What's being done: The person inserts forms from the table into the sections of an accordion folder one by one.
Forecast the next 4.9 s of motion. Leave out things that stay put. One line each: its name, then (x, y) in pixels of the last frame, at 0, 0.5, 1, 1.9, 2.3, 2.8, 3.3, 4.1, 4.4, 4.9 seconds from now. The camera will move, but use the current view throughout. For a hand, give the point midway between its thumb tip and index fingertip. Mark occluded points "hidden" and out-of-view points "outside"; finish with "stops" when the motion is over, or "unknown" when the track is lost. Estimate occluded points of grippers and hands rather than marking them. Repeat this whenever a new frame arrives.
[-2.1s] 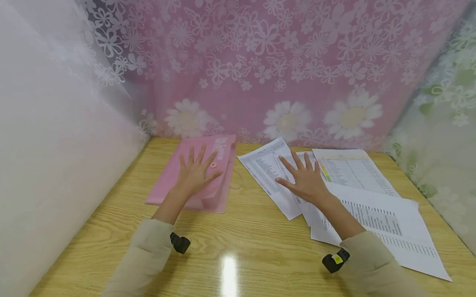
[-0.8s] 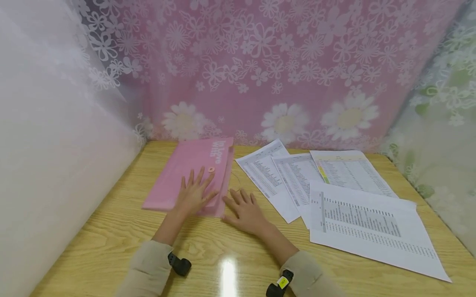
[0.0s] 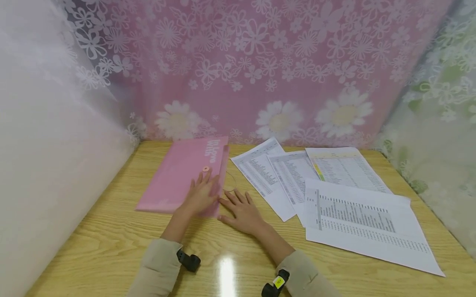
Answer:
pink accordion folder: (187, 176) (187, 175) (186, 175) (189, 174) (193, 173) stops
left hand: (224, 185) (217, 177) (208, 173) (200, 163) (196, 159) (187, 156) stops

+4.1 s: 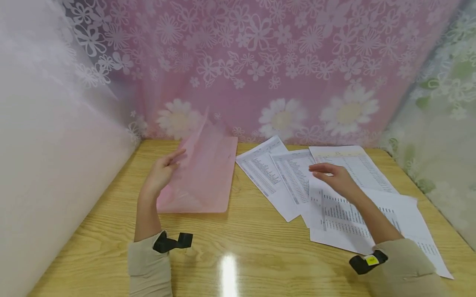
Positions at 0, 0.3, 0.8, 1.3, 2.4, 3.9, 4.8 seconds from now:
white form with gray table: (373, 223) (373, 223) (372, 221) (349, 208) (318, 195) (268, 168) (243, 160)
right hand: (315, 170) (351, 178) (363, 189) (368, 189) (341, 185) (298, 156) (276, 149)

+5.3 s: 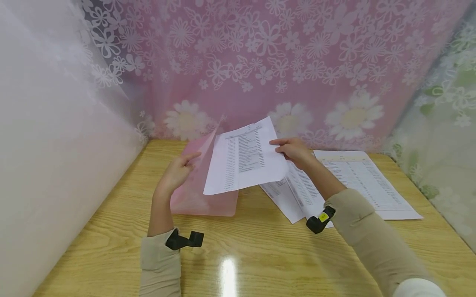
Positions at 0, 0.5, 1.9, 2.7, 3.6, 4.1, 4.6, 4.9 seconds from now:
white form with gray table: (245, 156) (236, 154) (216, 159) (214, 160) (210, 165) (208, 166) stops
right hand: (277, 146) (269, 145) (235, 151) (233, 150) (224, 156) (221, 158) (221, 166) (215, 176)

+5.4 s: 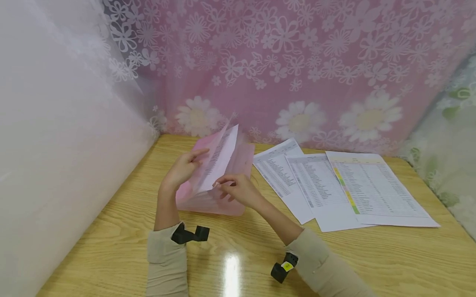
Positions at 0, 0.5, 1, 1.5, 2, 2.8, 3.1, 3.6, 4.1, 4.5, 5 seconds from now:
right hand: (221, 185) (224, 184) (220, 185) (218, 185) (220, 185) (286, 172) (320, 164) (372, 163) (414, 187) (426, 202) unknown

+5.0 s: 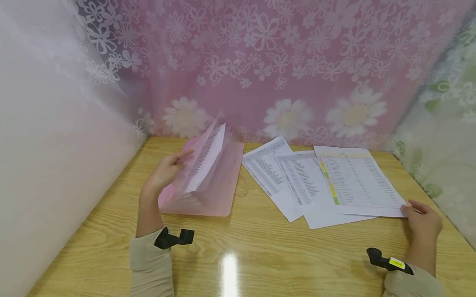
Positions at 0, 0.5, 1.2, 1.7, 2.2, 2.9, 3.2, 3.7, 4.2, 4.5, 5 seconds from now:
form with yellow and green stripes: (357, 181) (354, 181) (347, 183) (343, 184) (351, 180) (331, 168) (317, 164) (298, 161) (280, 164) (270, 168) (265, 168)

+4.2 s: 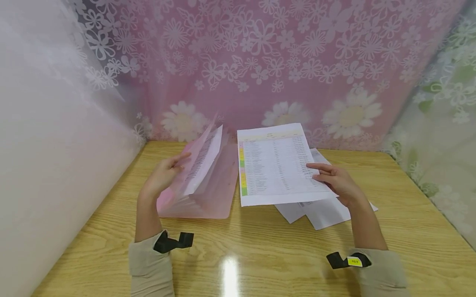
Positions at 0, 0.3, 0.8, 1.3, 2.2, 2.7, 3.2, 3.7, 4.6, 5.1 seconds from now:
form with yellow and green stripes: (278, 165) (268, 170) (264, 170) (254, 164) (235, 165) (233, 166) (222, 168) (219, 169) (215, 171) (214, 171)
right hand: (312, 170) (304, 173) (298, 174) (288, 168) (265, 169) (263, 168) (245, 168) (234, 170) (219, 179) (217, 180)

